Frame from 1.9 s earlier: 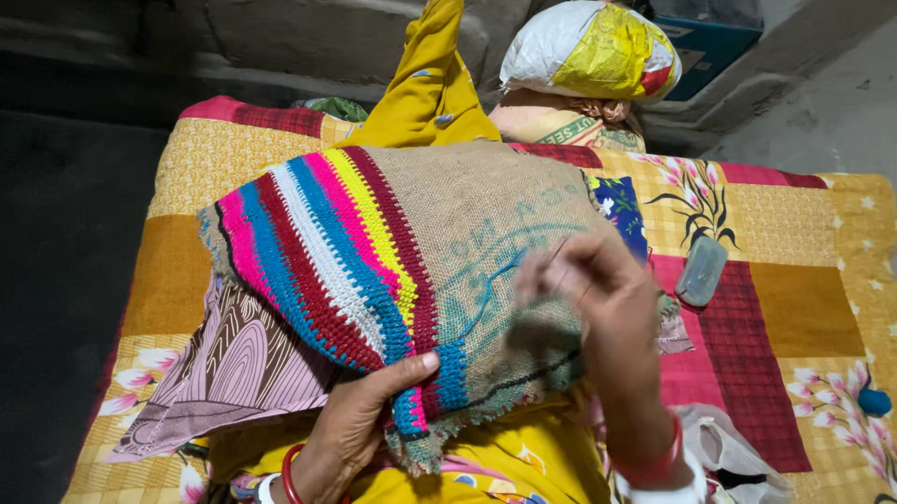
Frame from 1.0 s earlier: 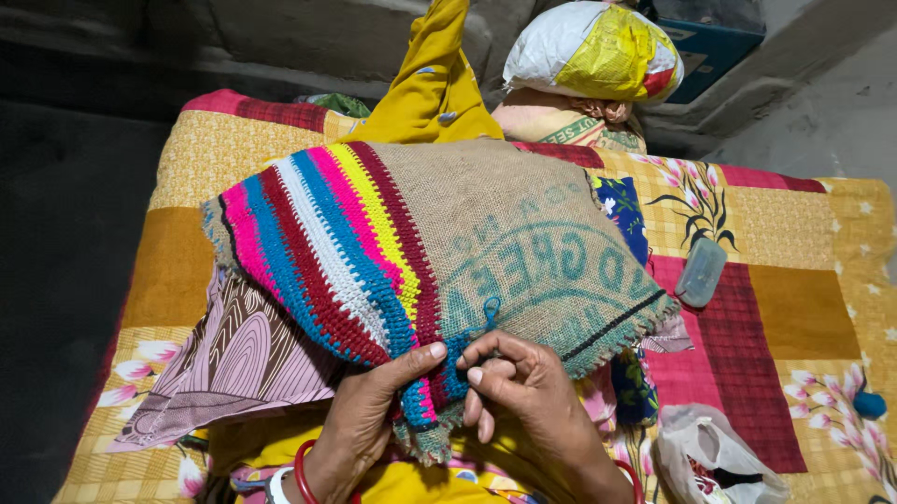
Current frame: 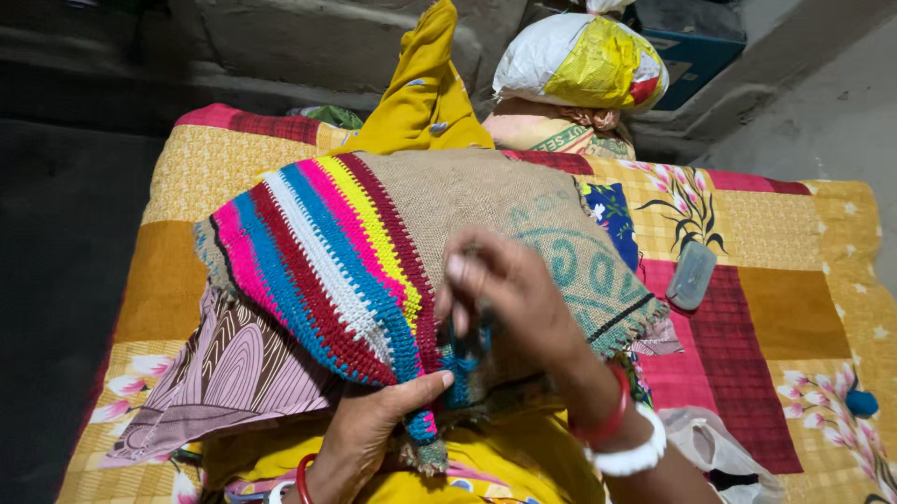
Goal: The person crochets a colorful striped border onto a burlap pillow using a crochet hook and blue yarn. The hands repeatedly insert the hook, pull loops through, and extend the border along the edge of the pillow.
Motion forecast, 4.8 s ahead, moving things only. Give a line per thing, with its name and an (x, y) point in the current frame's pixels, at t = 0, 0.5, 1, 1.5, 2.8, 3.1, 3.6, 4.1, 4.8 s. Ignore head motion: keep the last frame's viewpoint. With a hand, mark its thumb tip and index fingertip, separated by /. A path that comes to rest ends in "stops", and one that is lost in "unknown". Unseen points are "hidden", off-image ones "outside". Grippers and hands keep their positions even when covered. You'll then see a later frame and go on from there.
blue yarn strand on a needle: (469, 333) (484, 250) (497, 286) (468, 348) (457, 369) (463, 331) (477, 253) (494, 257) (462, 351)
left hand: (439, 380)/(435, 339) (444, 378)/(438, 350) (429, 364)/(435, 339) (429, 356)/(433, 338) (444, 370)/(445, 348) (445, 372)/(444, 345) (447, 375)/(440, 337) (444, 368)/(444, 340) (427, 356)/(438, 349)
right hand: (454, 263)/(450, 271) (551, 108)/(539, 105) (579, 216)/(573, 211) (469, 385)/(459, 379) (461, 356)/(458, 334) (479, 233)/(474, 235) (539, 127)/(531, 123) (565, 173)/(564, 164) (470, 384)/(460, 378)

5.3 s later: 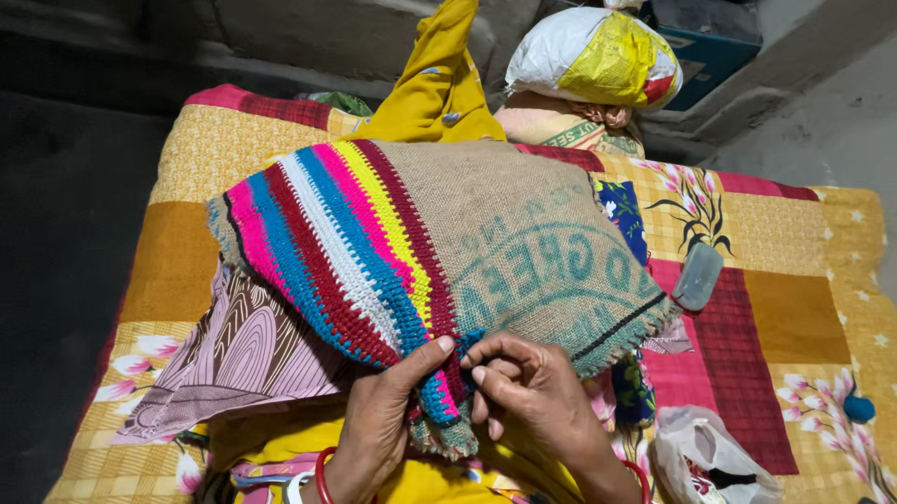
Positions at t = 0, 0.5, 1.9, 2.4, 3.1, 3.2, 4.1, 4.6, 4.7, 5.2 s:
blue yarn strand on a needle: (469, 342) (469, 342) (490, 245) (489, 245) (470, 377) (468, 375) (470, 355) (472, 352) (472, 351) (470, 382)
left hand: (440, 346)/(444, 335) (437, 340)/(451, 354) (440, 347)/(436, 314) (451, 355)/(440, 323) (437, 345)/(444, 338) (438, 345)/(441, 338) (434, 346)/(441, 342) (440, 347)/(448, 357) (439, 353)/(448, 365) (436, 342)/(444, 336)
right hand: (479, 372)/(466, 368) (471, 369)/(466, 360) (549, 129)/(544, 126) (521, 147)/(527, 135) (476, 392)/(469, 386) (472, 391)/(465, 386) (479, 383)/(469, 375) (479, 377)/(468, 370) (480, 376)/(469, 370) (473, 384)/(466, 379)

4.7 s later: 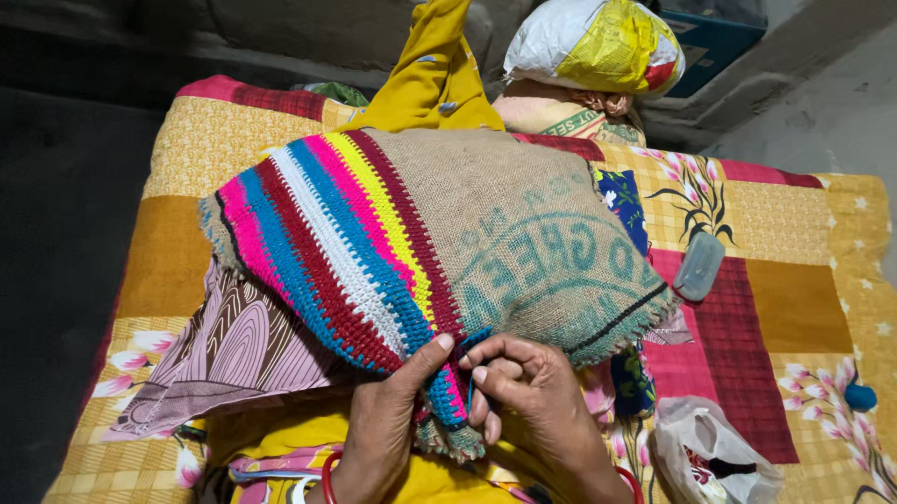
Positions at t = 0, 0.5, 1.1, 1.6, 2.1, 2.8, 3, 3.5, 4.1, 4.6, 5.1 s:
blue yarn strand on a needle: (471, 347) (469, 379) (471, 368) (473, 341) (477, 344) (478, 345) (479, 349) (484, 311) (546, 270) (404, 378) (433, 408)
left hand: (437, 349)/(447, 361) (434, 339)/(442, 332) (438, 340)/(449, 349) (445, 344)/(448, 345) (453, 345)/(453, 353) (448, 348)/(440, 323) (446, 348)/(442, 328) (442, 343)/(438, 306) (438, 331)/(436, 295) (432, 342)/(444, 332) (424, 344)/(435, 338)
right hand: (479, 372)/(468, 367) (472, 380)/(465, 375) (476, 372)/(467, 367) (467, 378)/(464, 365) (466, 372)/(466, 364) (462, 374)/(474, 356) (487, 346)/(491, 316) (546, 226)/(540, 227) (668, 190)/(659, 188) (450, 440)/(439, 424) (470, 370)/(464, 364)

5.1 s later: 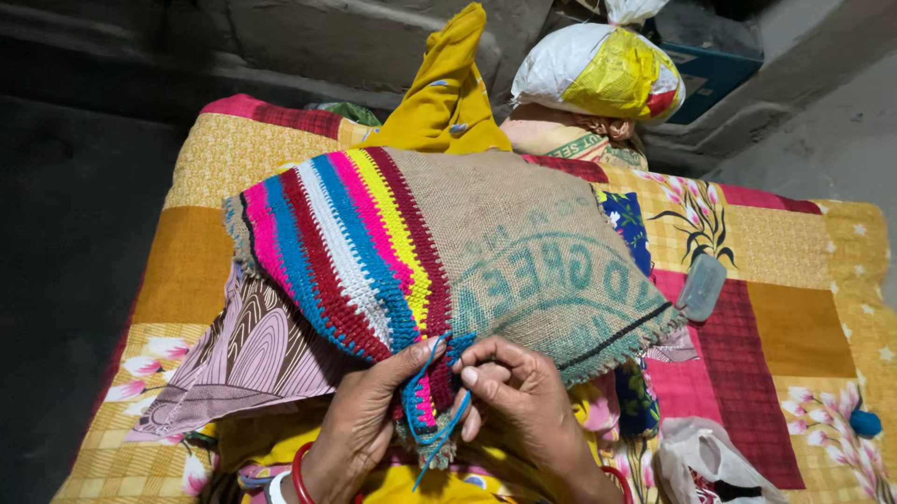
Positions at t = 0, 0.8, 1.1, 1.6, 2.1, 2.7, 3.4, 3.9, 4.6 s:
blue yarn strand on a needle: (432, 413) (434, 414) (437, 409) (447, 370) (533, 289) (420, 400) (438, 406) (436, 397) (454, 360)
left hand: (425, 351)/(435, 345) (423, 341)/(441, 339) (425, 339)/(444, 355) (437, 348)/(440, 327) (437, 344)/(438, 315) (437, 344)/(444, 331) (432, 347)/(441, 337) (432, 343)/(448, 353) (440, 346)/(445, 330)
right hand: (468, 377)/(463, 370) (468, 363)/(459, 361) (461, 356)/(458, 353) (473, 298)/(466, 294) (640, 228)/(635, 222) (462, 414)/(455, 412) (478, 367)/(470, 365) (471, 363)/(464, 361) (498, 278)/(486, 279)

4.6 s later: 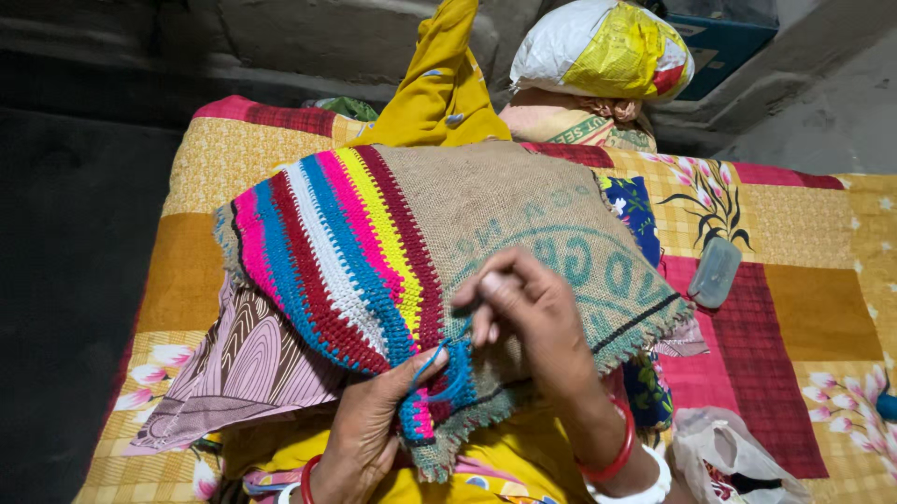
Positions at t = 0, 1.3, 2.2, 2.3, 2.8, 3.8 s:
blue yarn strand on a needle: (446, 371) (456, 397) (452, 389) (451, 386) (458, 373) (529, 298)
left hand: (433, 356)/(441, 337) (426, 361)/(451, 362) (426, 358)/(445, 358) (424, 358)/(441, 358) (433, 369)/(447, 350) (443, 368)/(442, 330)
right hand: (490, 284)/(479, 285) (481, 375)/(474, 373) (476, 369)/(467, 364) (474, 370)/(466, 365) (479, 336)/(471, 321) (616, 250)/(623, 235)

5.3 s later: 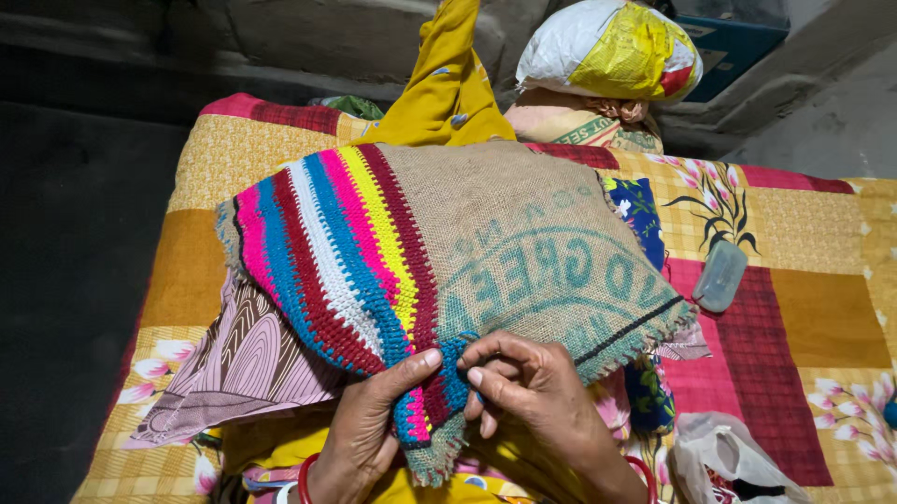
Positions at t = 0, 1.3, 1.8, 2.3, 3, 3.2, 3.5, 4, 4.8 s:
blue yarn strand on a needle: (465, 357) (463, 353) (458, 355) (462, 347) (459, 350) (464, 351) (455, 361) (472, 344) (464, 286)
left hand: (430, 358)/(439, 340) (435, 359)/(446, 350) (432, 361)/(443, 353) (428, 355)/(442, 366) (434, 360)/(444, 370) (434, 378)/(436, 349) (439, 373)/(437, 344) (433, 369)/(439, 348) (435, 371)/(440, 355)
right hand: (473, 376)/(463, 370) (477, 367)/(466, 364) (470, 369)/(461, 363) (462, 366)/(459, 357) (460, 359)/(459, 349) (485, 347)/(479, 312) (454, 338)/(456, 328) (469, 271)/(451, 274) (508, 174)/(498, 175)

